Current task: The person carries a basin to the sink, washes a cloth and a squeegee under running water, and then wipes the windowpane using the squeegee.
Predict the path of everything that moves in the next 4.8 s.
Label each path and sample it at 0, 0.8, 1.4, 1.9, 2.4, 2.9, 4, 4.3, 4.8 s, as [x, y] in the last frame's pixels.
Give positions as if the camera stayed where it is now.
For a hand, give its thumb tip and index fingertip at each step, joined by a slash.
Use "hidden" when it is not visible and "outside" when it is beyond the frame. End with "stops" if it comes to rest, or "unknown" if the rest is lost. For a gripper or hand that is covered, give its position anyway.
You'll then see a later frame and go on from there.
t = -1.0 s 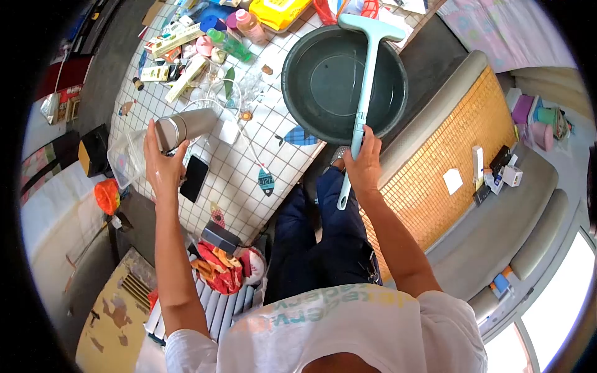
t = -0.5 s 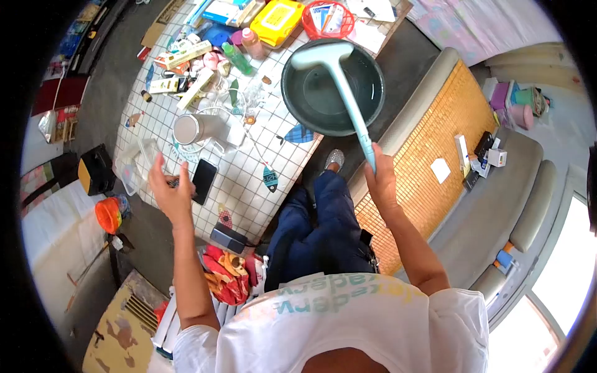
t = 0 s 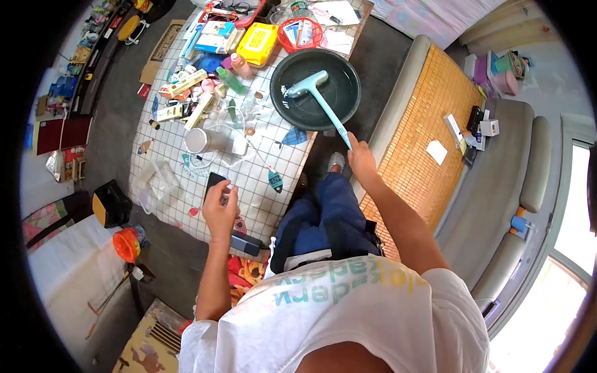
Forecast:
light blue long-handled squeegee: [326, 107] [327, 107] [390, 132] [518, 175] [525, 314] hidden [554, 326] hidden hidden
left hand: [234, 190]/[228, 184] [257, 185]/[255, 196] [387, 181]/[375, 188] [436, 180]/[427, 187] [470, 206]/[466, 209] [493, 203]/[489, 200] [546, 236]/[545, 233] [549, 227]/[548, 225] [556, 192]/[555, 189]
right hand: [351, 152]/[351, 134] [342, 159]/[344, 149] [397, 176]/[395, 164] [490, 226]/[495, 223] [521, 309]/[519, 309] [555, 318]/[551, 323] [545, 325]/[548, 329] unknown

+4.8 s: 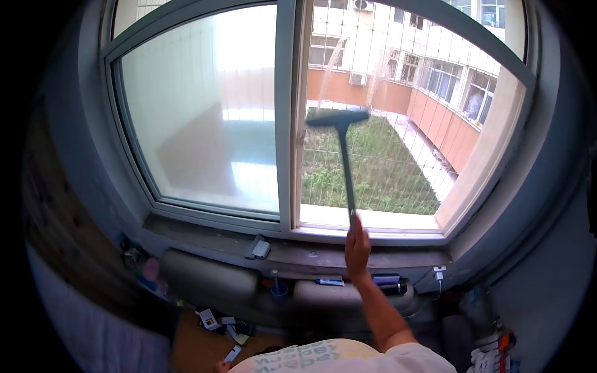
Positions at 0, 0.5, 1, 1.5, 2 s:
light blue long-handled squeegee: [348, 177] [333, 148] [338, 66] [337, 128] [334, 145]
left hand: [229, 352]/[228, 358] [218, 329]/[216, 335] [221, 320]/[219, 326] [225, 317]/[222, 324] [228, 338]/[225, 344]
right hand: [353, 229]/[359, 214] [336, 196]/[342, 179] [333, 114]/[345, 94] [337, 179]/[346, 160] [332, 188]/[341, 171]

